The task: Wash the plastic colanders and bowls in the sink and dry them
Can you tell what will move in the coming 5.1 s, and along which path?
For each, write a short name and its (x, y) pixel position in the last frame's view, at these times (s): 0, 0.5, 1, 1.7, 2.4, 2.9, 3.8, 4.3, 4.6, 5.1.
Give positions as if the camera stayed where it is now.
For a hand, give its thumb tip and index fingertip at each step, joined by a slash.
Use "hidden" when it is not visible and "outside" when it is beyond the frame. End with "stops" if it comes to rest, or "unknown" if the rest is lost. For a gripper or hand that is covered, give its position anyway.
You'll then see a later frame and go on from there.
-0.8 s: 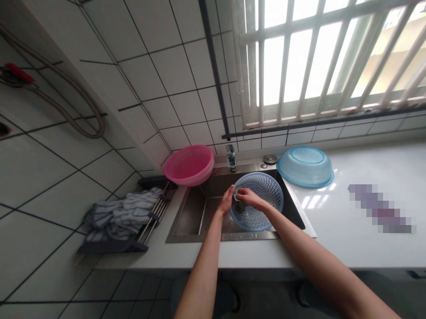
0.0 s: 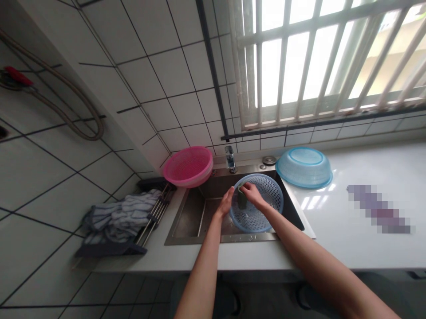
green scouring cloth: (242, 198) (238, 199) (238, 200) (236, 207) (238, 194) (243, 191) (241, 193) (242, 191) (238, 197) (239, 200)
right hand: (240, 188)/(238, 190) (238, 191)/(238, 193) (237, 192)/(238, 194) (234, 200)/(232, 201) (238, 189)/(236, 190) (247, 179)/(246, 185) (243, 181)/(243, 187) (244, 180)/(243, 186) (236, 189)/(236, 192) (237, 191)/(237, 194)

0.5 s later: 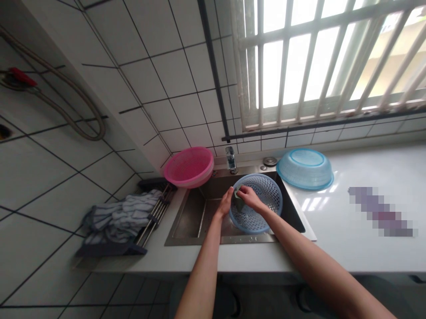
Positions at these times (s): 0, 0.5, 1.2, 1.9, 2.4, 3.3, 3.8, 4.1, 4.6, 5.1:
green scouring cloth: (238, 200) (238, 201) (237, 208) (239, 196) (244, 192) (242, 194) (242, 193) (238, 198) (239, 201) (242, 198)
right hand: (239, 192)/(238, 194) (237, 193)/(238, 195) (234, 201)/(232, 203) (238, 190)/(237, 191) (248, 180)/(247, 187) (244, 182)/(244, 188) (244, 181)/(244, 187) (237, 190)/(236, 193) (238, 192)/(238, 195) (241, 187)/(240, 191)

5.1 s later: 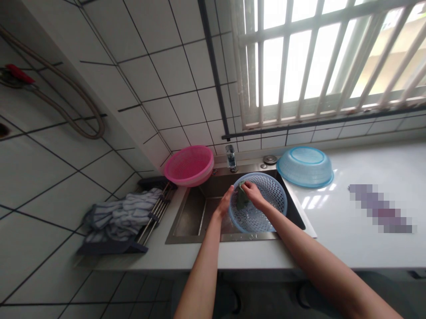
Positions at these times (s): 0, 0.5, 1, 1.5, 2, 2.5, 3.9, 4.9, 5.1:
green scouring cloth: (242, 196) (241, 198) (240, 199) (242, 198) (238, 211) (243, 193) (239, 209) (236, 206) (242, 192)
right hand: (241, 185)/(241, 189) (239, 187)/(241, 190) (238, 189)/(238, 192) (239, 188)/(238, 190) (233, 206)/(236, 208) (243, 183)/(243, 186) (235, 199)/(236, 202) (232, 198)/(232, 201) (243, 182)/(242, 186)

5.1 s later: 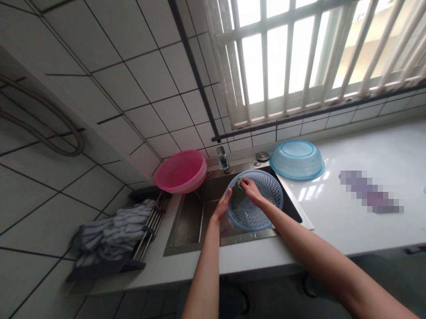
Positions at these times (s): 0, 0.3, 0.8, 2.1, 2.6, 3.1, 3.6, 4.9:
green scouring cloth: (238, 193) (235, 208) (236, 197) (236, 207) (235, 208) (235, 212) (234, 210) (235, 199)
right hand: (237, 183)/(237, 187) (230, 199)/(231, 201) (234, 191)/(233, 194) (232, 193)/(233, 197) (230, 198)/(230, 201) (229, 204)/(230, 207) (229, 200)/(231, 203) (233, 188)/(235, 193)

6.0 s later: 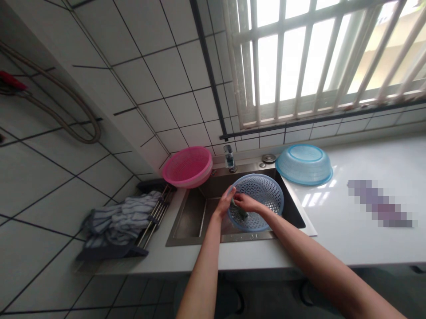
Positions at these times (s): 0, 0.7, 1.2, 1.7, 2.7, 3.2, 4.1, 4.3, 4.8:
green scouring cloth: (239, 210) (237, 200) (239, 195) (243, 195) (246, 188) (240, 199) (237, 199) (239, 196) (237, 207)
right hand: (233, 201)/(235, 203) (233, 193)/(234, 195) (237, 187)/(238, 193) (243, 183)/(242, 188) (248, 176)/(247, 182) (236, 188)/(237, 193) (234, 189)/(233, 194) (240, 183)/(239, 189) (231, 200)/(234, 203)

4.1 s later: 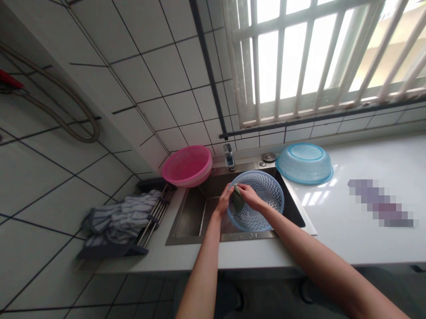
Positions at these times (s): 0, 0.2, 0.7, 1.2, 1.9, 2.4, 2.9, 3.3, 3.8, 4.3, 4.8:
green scouring cloth: (237, 198) (239, 195) (237, 206) (239, 194) (239, 197) (243, 184) (239, 189) (243, 195) (239, 195) (239, 204) (238, 209)
right hand: (234, 188)/(233, 193) (240, 182)/(239, 188) (231, 199)/(233, 202) (237, 191)/(236, 193) (235, 191)/(235, 194) (241, 183)/(240, 186) (238, 187)/(238, 190) (241, 183)/(239, 186) (239, 184)/(239, 189) (236, 190)/(236, 195) (231, 197)/(233, 200)

